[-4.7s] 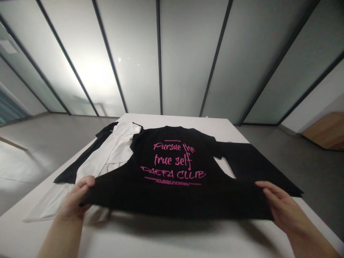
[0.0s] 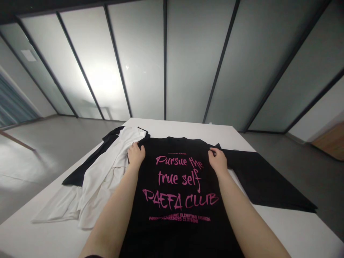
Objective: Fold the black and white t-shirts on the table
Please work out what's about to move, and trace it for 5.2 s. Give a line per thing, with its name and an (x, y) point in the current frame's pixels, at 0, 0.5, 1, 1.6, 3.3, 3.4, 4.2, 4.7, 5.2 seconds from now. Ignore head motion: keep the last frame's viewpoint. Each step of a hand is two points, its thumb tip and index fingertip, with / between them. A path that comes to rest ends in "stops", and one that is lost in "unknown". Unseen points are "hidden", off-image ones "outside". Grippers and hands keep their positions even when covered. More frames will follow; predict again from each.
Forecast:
black t-shirt with pink lettering: (180, 197) (180, 197) (179, 197) (179, 197) (178, 198) (178, 198) (178, 199) (180, 210) (180, 209)
right hand: (210, 152)/(210, 150) (218, 156)/(220, 153) (212, 153)/(212, 155) (196, 162)/(194, 156) (207, 155)/(203, 153) (223, 149)/(225, 145) (186, 165)/(189, 158) (189, 174)/(192, 165) (191, 162)/(195, 156)

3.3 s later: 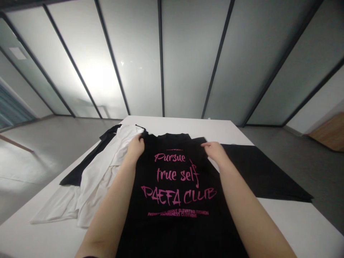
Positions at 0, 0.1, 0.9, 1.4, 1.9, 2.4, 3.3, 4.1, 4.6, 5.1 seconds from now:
black t-shirt with pink lettering: (178, 193) (178, 193) (178, 194) (179, 204) (180, 204) (180, 201) (178, 189) stops
left hand: (143, 141)/(141, 138) (135, 136)/(127, 128) (164, 158)/(161, 151) (167, 166)/(163, 158) (165, 156)/(160, 150) (149, 140)/(149, 139) (162, 143)/(160, 140) (156, 145)/(155, 144) stops
right hand: (205, 150)/(201, 148) (222, 144)/(224, 140) (185, 161)/(188, 153) (188, 169)/(191, 160) (189, 157)/(193, 152) (207, 141)/(205, 139) (189, 144)/(189, 142) (230, 147)/(238, 146) (205, 145)/(205, 142) (193, 150)/(194, 150)

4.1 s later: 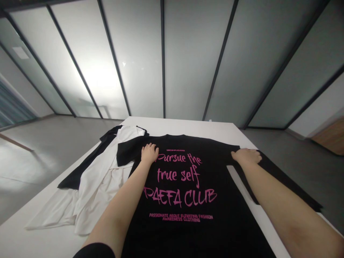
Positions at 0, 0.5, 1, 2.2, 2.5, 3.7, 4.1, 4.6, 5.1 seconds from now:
right hand: (233, 151)/(241, 150) (208, 148)/(208, 145) (195, 153)/(196, 154) (199, 142)/(205, 138) (200, 143)/(206, 140) (213, 144)/(212, 143) (207, 146)/(201, 145) stops

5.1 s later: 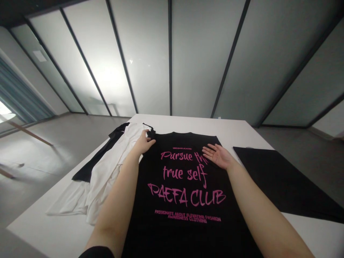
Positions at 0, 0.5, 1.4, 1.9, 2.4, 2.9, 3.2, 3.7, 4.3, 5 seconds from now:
left hand: (153, 141)/(147, 132) (159, 149)/(158, 145) (152, 147)/(149, 144) (153, 155)/(154, 150) (154, 147)/(155, 144) (155, 146)/(154, 141) (156, 146)/(157, 144) (156, 141)/(157, 143) (159, 146)/(157, 148) (160, 153)/(156, 155)
right hand: (214, 145)/(208, 144) (213, 145)/(208, 144) (217, 150)/(219, 146) (220, 154)/(223, 153) (211, 150)/(209, 147) (215, 149)/(213, 146) (218, 148)/(214, 145) (216, 148)/(212, 145) (216, 155)/(213, 152) (211, 162)/(213, 161)

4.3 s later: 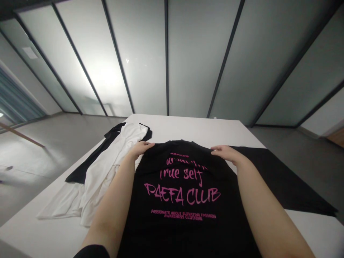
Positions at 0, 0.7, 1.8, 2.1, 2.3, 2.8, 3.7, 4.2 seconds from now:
black t-shirt with pink lettering: (182, 193) (182, 193) (181, 195) (181, 194) (181, 193) (182, 193) (181, 182) (180, 186)
left hand: (156, 146)/(154, 148) (157, 153)/(153, 155) (151, 164)/(146, 162) (154, 135)/(150, 130) (166, 146)/(164, 140) (170, 154)/(165, 147) (172, 145)/(165, 139) (169, 151)/(167, 148)
right hand: (211, 154)/(209, 151) (207, 161)/(208, 160) (216, 164)/(214, 163) (213, 138)/(218, 129) (199, 146)/(197, 141) (192, 155)/(194, 148) (187, 145)/(194, 140) (188, 149)/(188, 151)

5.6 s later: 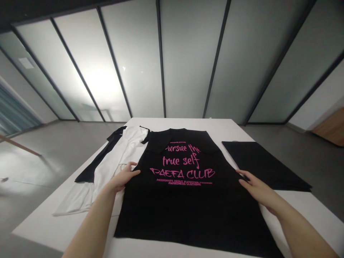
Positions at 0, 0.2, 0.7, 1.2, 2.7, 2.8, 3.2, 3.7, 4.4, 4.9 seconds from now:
left hand: (143, 170)/(138, 164) (144, 172)/(138, 164) (143, 173)/(143, 167) (141, 179)/(144, 172) (131, 210)/(133, 196) (129, 216)/(130, 205) (176, 168)/(174, 164) (176, 167)/(172, 159) (214, 160)/(211, 158) (222, 154)/(214, 148)

